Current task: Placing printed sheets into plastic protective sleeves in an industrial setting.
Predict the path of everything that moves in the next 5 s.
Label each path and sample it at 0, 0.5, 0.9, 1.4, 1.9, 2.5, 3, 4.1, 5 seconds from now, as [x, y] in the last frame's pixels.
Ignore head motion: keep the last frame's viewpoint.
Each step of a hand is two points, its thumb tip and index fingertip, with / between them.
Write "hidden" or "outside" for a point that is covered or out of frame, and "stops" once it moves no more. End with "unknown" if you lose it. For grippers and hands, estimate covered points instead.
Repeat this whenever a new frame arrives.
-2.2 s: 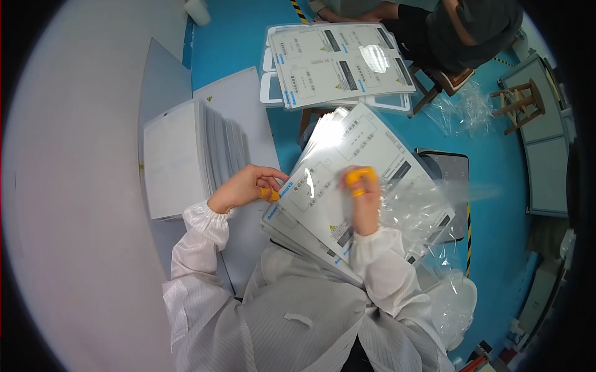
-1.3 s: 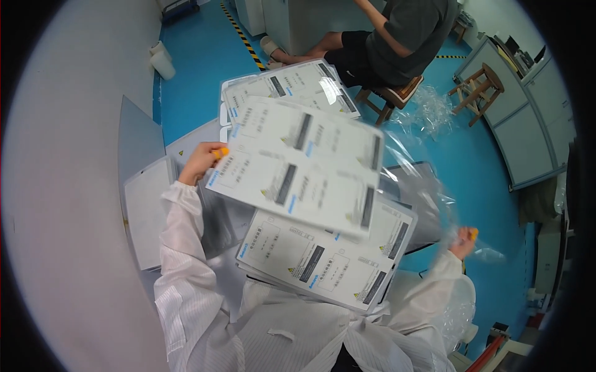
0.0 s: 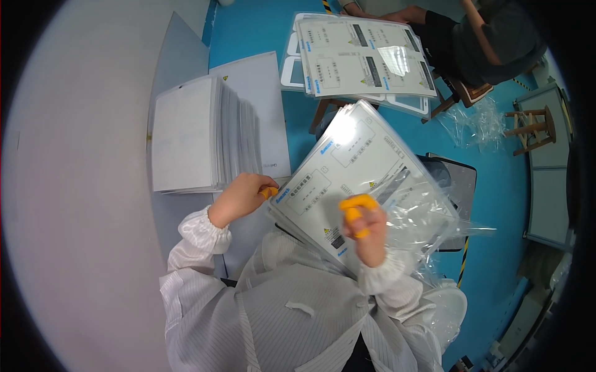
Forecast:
printed label sheet: [359, 186] [349, 184] [351, 183] [355, 183] [359, 181] [372, 180] [361, 171] [363, 132] [358, 77]
clear plastic film bunch: [421, 219] [392, 200] [393, 201] [396, 202] [399, 205] [431, 204] [446, 217] [415, 315] hidden
left hand: [270, 191]/[275, 186] [275, 179]/[282, 175] [278, 179]/[283, 177] [281, 178]/[286, 176] [274, 185]/[286, 178] [299, 165]/[316, 155] [275, 127]/[283, 125] [276, 122]/[282, 117] [291, 112]/[292, 104]
right hand: [352, 221]/[346, 208] [278, 196]/[292, 182] [274, 204]/[291, 184] [282, 201]/[295, 186] [288, 200]/[296, 189] [394, 171]/[384, 171] [489, 231]/[478, 231] [407, 301]/[412, 297] [352, 304]/[358, 295]

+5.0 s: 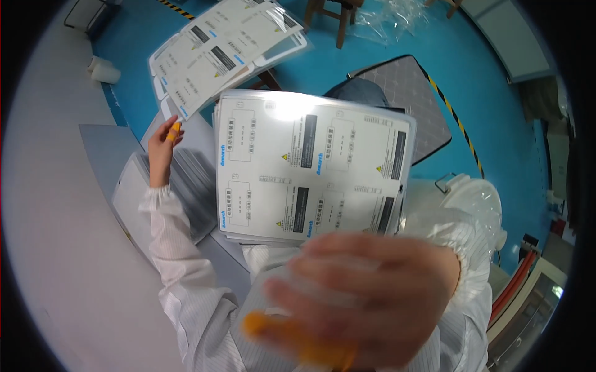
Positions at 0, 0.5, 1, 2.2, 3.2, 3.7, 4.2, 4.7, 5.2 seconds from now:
printed label sheet: [312, 172] [304, 171] [302, 179] [312, 170] [304, 171] [301, 171] [314, 168] [311, 162] [310, 167]
stack of printed label sheets: [312, 175] [299, 174] [299, 188] [307, 176] [299, 176] [299, 177] [312, 174] [309, 181] [306, 184]
left hand: [174, 127]/[175, 119] [227, 234]/[229, 215] [235, 220]/[233, 196] [242, 217]/[240, 191] [245, 221]/[244, 201] [244, 217]/[243, 208] [313, 206]/[307, 175] [241, 175]/[229, 159] [242, 192]/[241, 191]
right hand: [309, 320]/[288, 314] [278, 371]/[271, 356] [372, 109]/[376, 96] [434, 145]/[436, 130] [385, 103]/[384, 99] [382, 105]/[383, 105] [383, 109]/[382, 105] [389, 113]/[387, 105] [386, 107]/[385, 99]

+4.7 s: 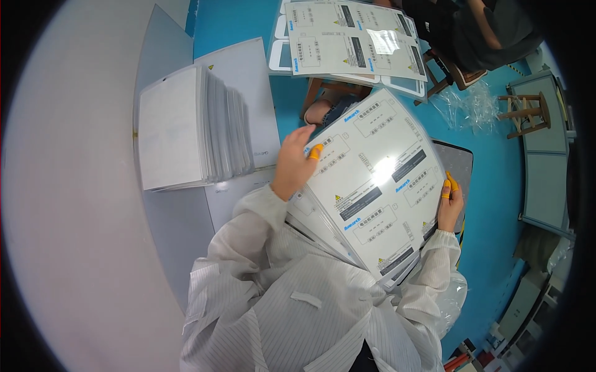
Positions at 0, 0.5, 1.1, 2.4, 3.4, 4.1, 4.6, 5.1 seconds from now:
left hand: [318, 153]/[317, 132] [304, 168]/[302, 166] [359, 194]/[369, 163] [294, 175]/[300, 164] [297, 179]/[300, 167] [296, 181]/[299, 164] [297, 183]/[297, 176] [292, 191]/[297, 184]
right hand: [448, 184]/[448, 177] [448, 178]/[449, 172] [450, 187]/[453, 180] [391, 164]/[393, 150] [391, 168]/[392, 157] [383, 163]/[383, 153] stops

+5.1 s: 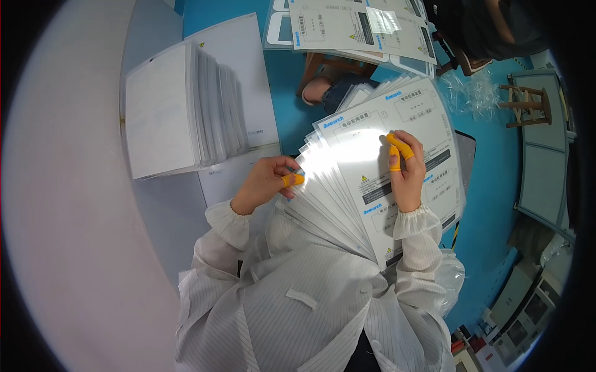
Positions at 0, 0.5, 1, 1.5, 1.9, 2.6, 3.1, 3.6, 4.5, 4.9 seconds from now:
printed label sheet: [389, 163] [395, 160] [404, 158] [406, 158] [406, 157] [405, 160] [398, 132] [378, 16] [372, 14] [372, 14]
printed label sheet: hidden hidden hidden hidden hidden hidden hidden [387, 168] [396, 158] [397, 156]
stack of printed label sheets: [370, 181] [389, 181] stops
clear plastic film bunch: hidden hidden hidden hidden [340, 131] [402, 155] [449, 161] [491, 217] [451, 192] [426, 190]
left hand: [295, 180]/[300, 171] [314, 117]/[321, 114] [318, 120]/[327, 104] [315, 121]/[330, 110] [315, 130]/[330, 109] [326, 118]/[342, 108] [338, 60]/[347, 54] [291, 10]/[293, 3] [324, 115]/[330, 108] [325, 117]/[333, 113]
right hand: [394, 151]/[394, 140] [379, 149]/[378, 136] [333, 145]/[346, 132] [333, 133]/[344, 131] [333, 135]/[337, 131] [429, 141]/[428, 133] [498, 184]/[492, 186] [522, 275]/[517, 275] [392, 144]/[394, 135] [333, 130]/[349, 123]

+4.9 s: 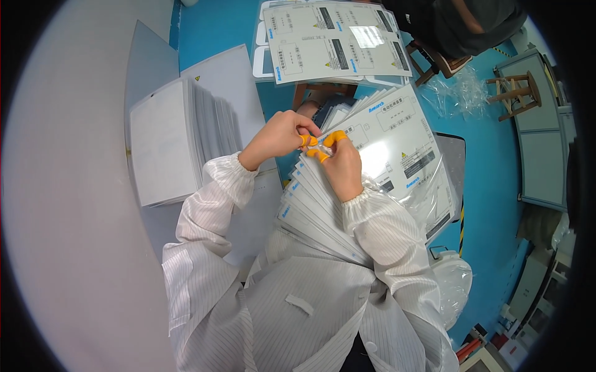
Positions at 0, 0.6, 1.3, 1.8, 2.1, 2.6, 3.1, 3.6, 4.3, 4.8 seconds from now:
printed label sheet: [382, 167] [383, 169] [385, 161] [355, 50] [339, 32] [342, 37] [342, 37] [342, 37] [342, 37] hidden
printed label sheet: hidden hidden hidden [377, 180] [377, 180] [377, 180] [383, 172] [384, 170] [380, 164] [379, 164]
clear plastic film bunch: [410, 195] [413, 196] [422, 174] [492, 172] [495, 204] [455, 192] [408, 171] [408, 166] [423, 175] [426, 168]
left hand: [308, 140]/[315, 136] [304, 149]/[316, 136] [350, 118]/[356, 107] [269, 44]/[272, 37] [271, 40]/[270, 34] [302, 106]/[307, 101] [305, 147]/[308, 145] [303, 149]/[306, 148] [295, 153]/[304, 145] [329, 125]/[340, 115]
right hand: [317, 151]/[330, 143] [325, 153]/[329, 149] [413, 138]/[409, 135] [527, 233]/[524, 235] [535, 245]/[530, 246] [507, 211]/[509, 194] [304, 171]/[323, 156] [311, 167]/[320, 156] [421, 143]/[416, 138] [432, 150]/[425, 151]

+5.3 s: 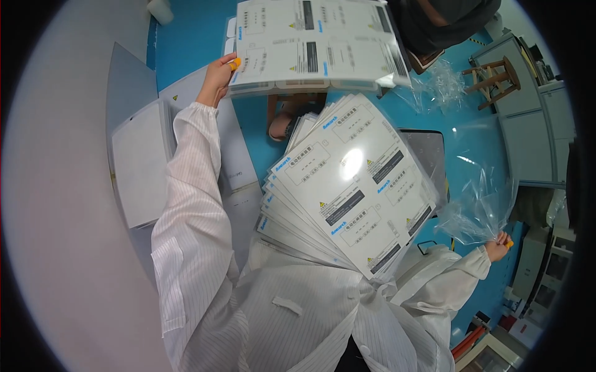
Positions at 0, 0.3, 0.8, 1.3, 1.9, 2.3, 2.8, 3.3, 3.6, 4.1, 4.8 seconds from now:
printed label sheet: [354, 186] [354, 186] [354, 186] [356, 181] [354, 179] [352, 174] [330, 78] [311, 47] stops
clear plastic film bunch: [477, 205] [470, 209] [422, 179] [386, 177] [396, 170] [407, 179] [469, 170] [482, 218] [431, 184] [377, 175] [392, 174]
left hand: [241, 62]/[245, 54] [241, 60]/[242, 55] [272, 156]/[277, 152] [275, 164]/[278, 162] [269, 167]/[278, 162] [302, 146]/[314, 135] [249, 68]/[254, 62] [244, 57]/[242, 50] [270, 152]/[275, 149] [275, 167]/[278, 167] [267, 178]/[280, 167]
right hand: [510, 240]/[507, 244] [522, 246]/[517, 247] [366, 179]/[368, 169] [280, 178]/[295, 165] [339, 153]/[335, 149] [363, 150]/[358, 148] [512, 228]/[508, 231] [526, 246]/[519, 244] [426, 206]/[432, 196] [275, 189]/[292, 174] [321, 162]/[321, 158]

